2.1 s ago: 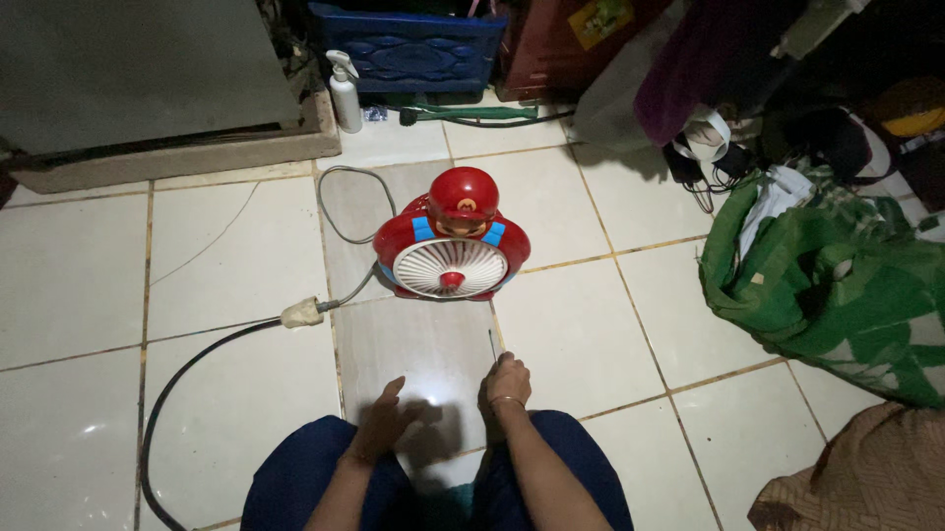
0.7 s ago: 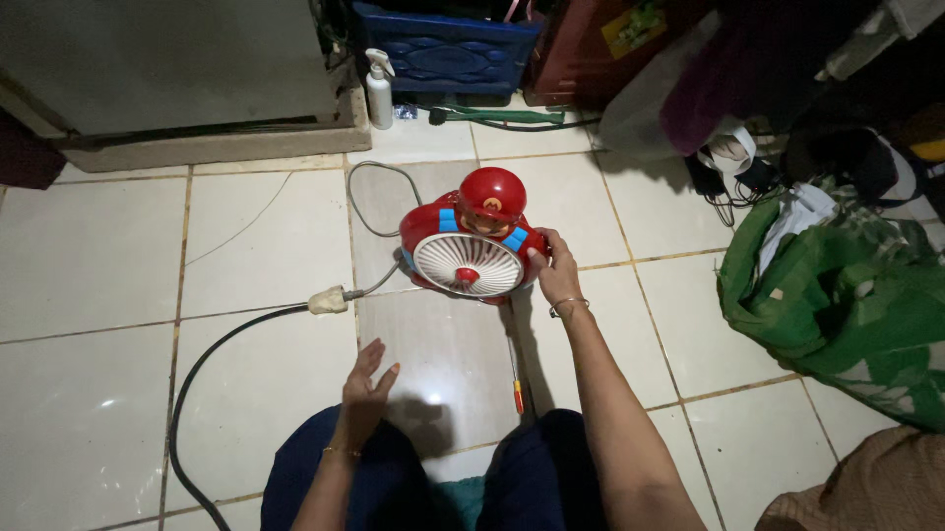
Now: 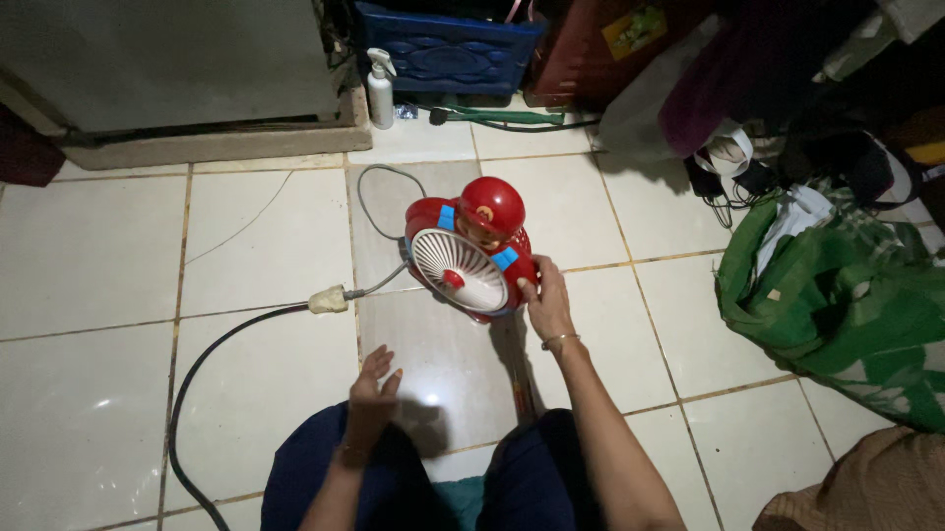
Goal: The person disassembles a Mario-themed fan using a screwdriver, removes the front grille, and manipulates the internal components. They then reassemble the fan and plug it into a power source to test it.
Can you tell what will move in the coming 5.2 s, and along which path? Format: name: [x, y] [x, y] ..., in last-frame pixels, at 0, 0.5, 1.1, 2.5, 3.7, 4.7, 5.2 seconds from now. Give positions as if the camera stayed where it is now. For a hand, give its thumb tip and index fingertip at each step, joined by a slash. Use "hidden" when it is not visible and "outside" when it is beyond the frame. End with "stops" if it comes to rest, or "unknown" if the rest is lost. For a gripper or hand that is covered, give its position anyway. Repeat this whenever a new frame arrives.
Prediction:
red Mario-themed fan: [470, 251] [474, 259] [471, 264] [470, 269] [471, 273] [477, 270] [483, 258]
left hand: [400, 374]/[387, 347] [491, 253]/[451, 209] [509, 233]/[488, 180] [501, 245]/[478, 184] [497, 247]/[475, 187] [517, 244]/[478, 194] [455, 243]/[448, 208]
right hand: [522, 279]/[532, 257] [546, 248]/[542, 249] [517, 222]/[507, 225] [511, 229]/[501, 223] [512, 236]/[503, 226] [519, 272]/[521, 255] [527, 254]/[529, 234]

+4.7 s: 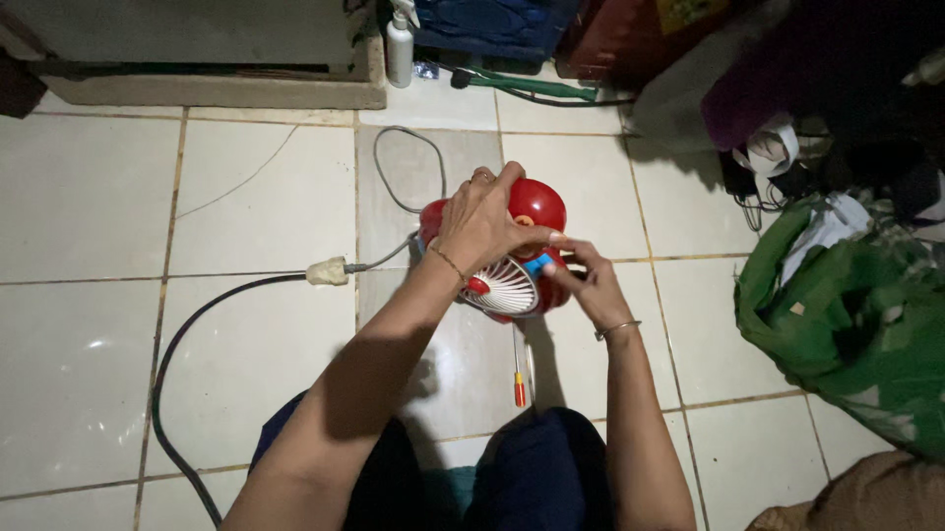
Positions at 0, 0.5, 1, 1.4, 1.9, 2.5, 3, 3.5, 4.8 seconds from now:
red Mario-themed fan: [499, 254] [509, 242] [506, 227] [505, 230] [506, 234] [507, 238] [505, 248] [496, 270] [491, 284]
left hand: [560, 242]/[519, 177] [485, 228]/[480, 186] [473, 200]/[461, 180] [478, 210]/[457, 180] [472, 220]/[450, 191] [473, 241]/[448, 211] [463, 246]/[449, 218] [456, 263]/[458, 227] [527, 286]/[503, 211]
right hand: [550, 265]/[554, 245] [563, 247]/[566, 224] [563, 212]/[561, 193] [560, 208]/[558, 191] [562, 221]/[577, 200] [504, 281]/[519, 282] [564, 267]/[593, 249] [544, 309]/[555, 279] [531, 256]/[528, 270]

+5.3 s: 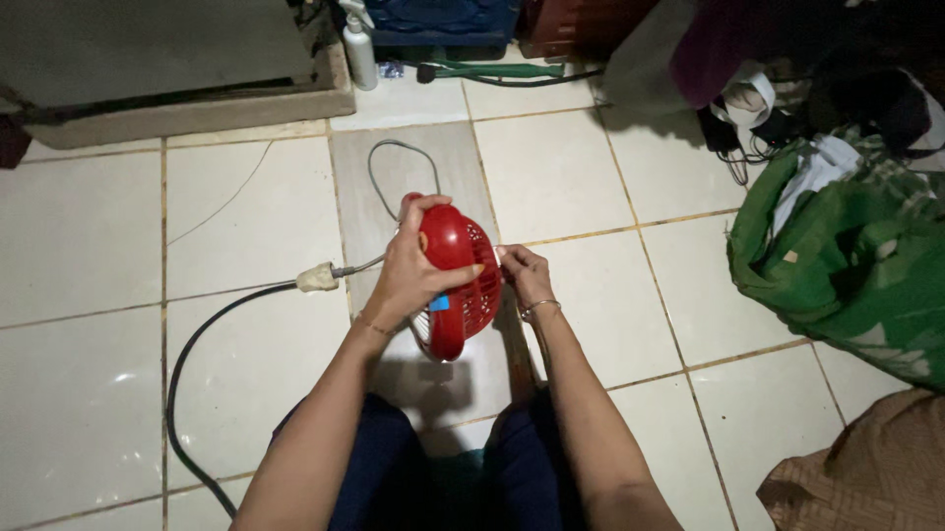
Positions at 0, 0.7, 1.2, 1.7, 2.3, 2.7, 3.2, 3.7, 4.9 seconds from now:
red Mario-themed fan: [452, 277] [451, 282] [448, 278] [447, 266] [449, 271] [450, 269] [427, 240] [441, 225] [444, 231]
left hand: [481, 271]/[448, 204] [494, 279]/[456, 212] [488, 251]/[442, 186] [486, 236]/[446, 176] [491, 253]/[453, 184] [489, 244]/[447, 181] [471, 179]/[406, 139] [480, 155]/[421, 102] [480, 162]/[429, 112]
right hand: [500, 252]/[494, 255] [494, 232]/[484, 224] [492, 227]/[478, 220] [491, 226]/[485, 228] [493, 221]/[487, 230] [490, 214]/[486, 222] [550, 289]/[547, 287] [507, 313]/[516, 292] [477, 251]/[522, 214]

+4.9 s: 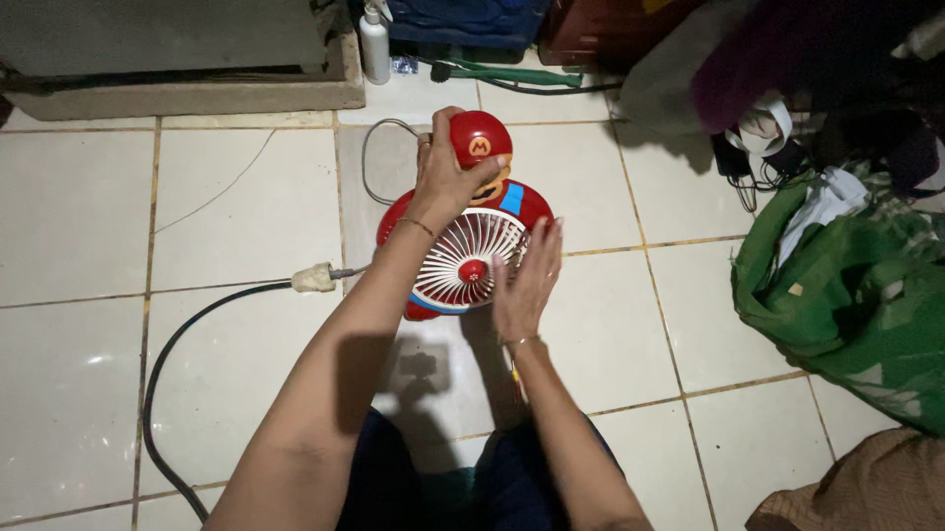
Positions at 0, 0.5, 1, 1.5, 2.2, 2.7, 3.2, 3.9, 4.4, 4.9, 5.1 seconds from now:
red Mario-themed fan: [468, 229] [476, 240] [474, 262] [476, 260] [472, 236] [475, 230] [478, 238] [487, 246] [489, 238] [495, 260] [492, 261]
screwdriver with red and yellow handle: [514, 372] [514, 372] [514, 372] [514, 372] [514, 372] [514, 372] [514, 372] [514, 372] [514, 372] [546, 341] [540, 357]
left hand: [506, 163]/[458, 110] [472, 191]/[449, 137] [422, 272]/[428, 241] [428, 273]/[434, 241] [420, 212]/[410, 206] [421, 207]/[411, 202] [426, 227]/[419, 212] [470, 233]/[426, 175] [541, 211]/[501, 173] [526, 246]/[502, 201] [537, 238]/[498, 199]
right hand: [495, 253]/[543, 219] [527, 231]/[536, 211] [534, 255]/[535, 235] [546, 236]/[540, 235] [546, 208]/[538, 213] [545, 205]/[541, 206] [542, 235]/[547, 223] [558, 292]/[551, 289] [526, 338]/[534, 338] [541, 333]/[550, 337] [549, 313]/[559, 318]

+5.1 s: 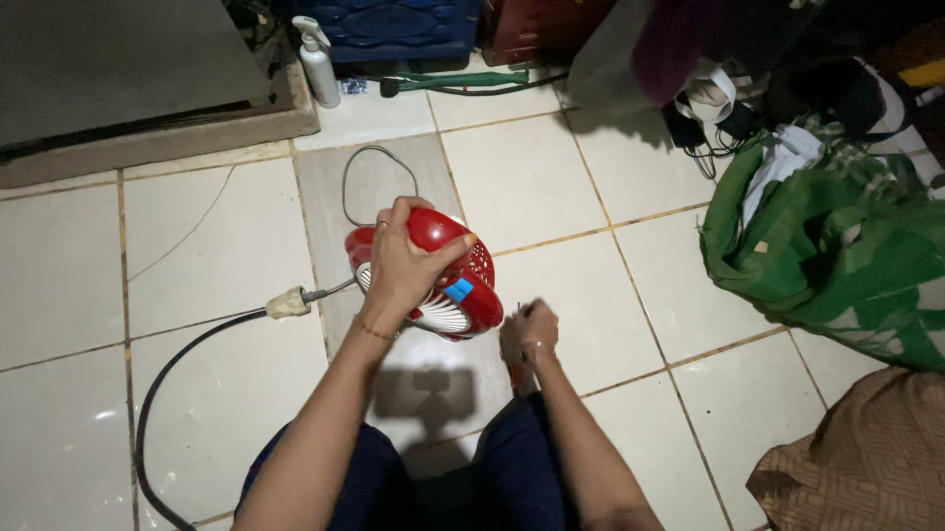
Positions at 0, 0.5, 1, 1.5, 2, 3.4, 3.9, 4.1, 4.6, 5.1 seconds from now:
red Mario-themed fan: [433, 274] [430, 295] [429, 297] [419, 298] [423, 296] [417, 281] [434, 263] stops
cream extension socket with black cable: [286, 304] [286, 304] [286, 304] [286, 304] [286, 304] [286, 304] [286, 304] [286, 304] [281, 302] [271, 320]
left hand: [472, 247]/[429, 213] [458, 293]/[427, 231] [455, 296]/[419, 228] [431, 302]/[407, 233] [441, 295]/[419, 234] [457, 262]/[407, 200] [387, 252]/[345, 210] [268, 318]/[251, 279] [266, 307]/[266, 292] [271, 332]/[251, 313]
right hand: [516, 312]/[527, 315] [474, 251]/[467, 248] [472, 258]/[464, 255] [466, 267]/[461, 263] [468, 265]/[461, 264] [471, 269]/[468, 253] [477, 287]/[480, 256] [496, 287]/[503, 251] [332, 311]/[325, 304] [290, 314]/[294, 306]

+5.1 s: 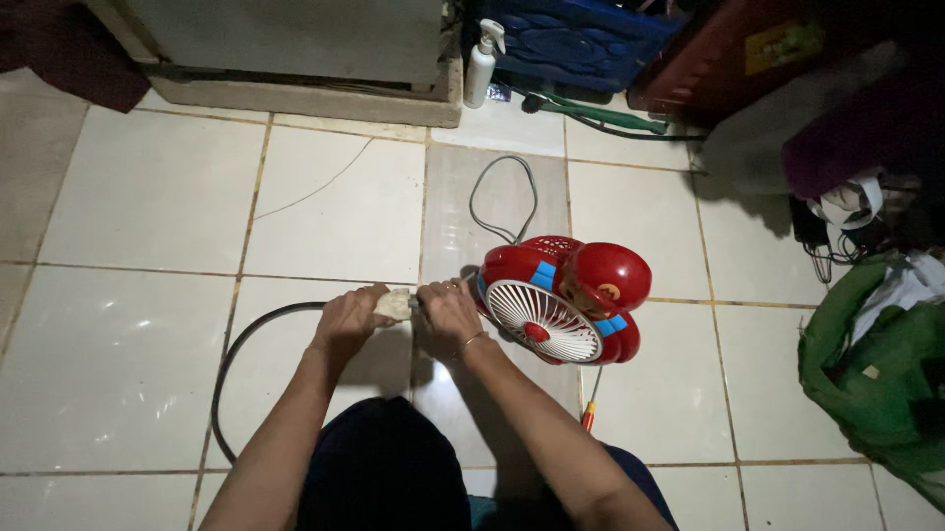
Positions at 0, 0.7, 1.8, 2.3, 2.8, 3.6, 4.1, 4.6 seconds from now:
red Mario-themed fan: [561, 299] [561, 299] [561, 299] [583, 305] [572, 304] [553, 317] [521, 330] [530, 331]
cream extension socket with black cable: [390, 305] [326, 310] [331, 333] stops
grey fan plug with cord: [418, 301] [417, 291] hidden [445, 322] stops
left hand: [390, 319]/[382, 297] [330, 329]/[324, 302] [470, 321]/[459, 277] [565, 299]/[553, 254] [648, 297]/[586, 244] [567, 351]/[539, 295] [483, 376]/[464, 338] [488, 413]/[487, 396]
right hand: [419, 310]/[423, 303] [435, 316]/[424, 295] [472, 366]/[471, 338] [636, 346]/[654, 335] [597, 361]/[624, 347] [576, 389]/[601, 368] [560, 413]/[572, 385] [591, 402]/[609, 401]

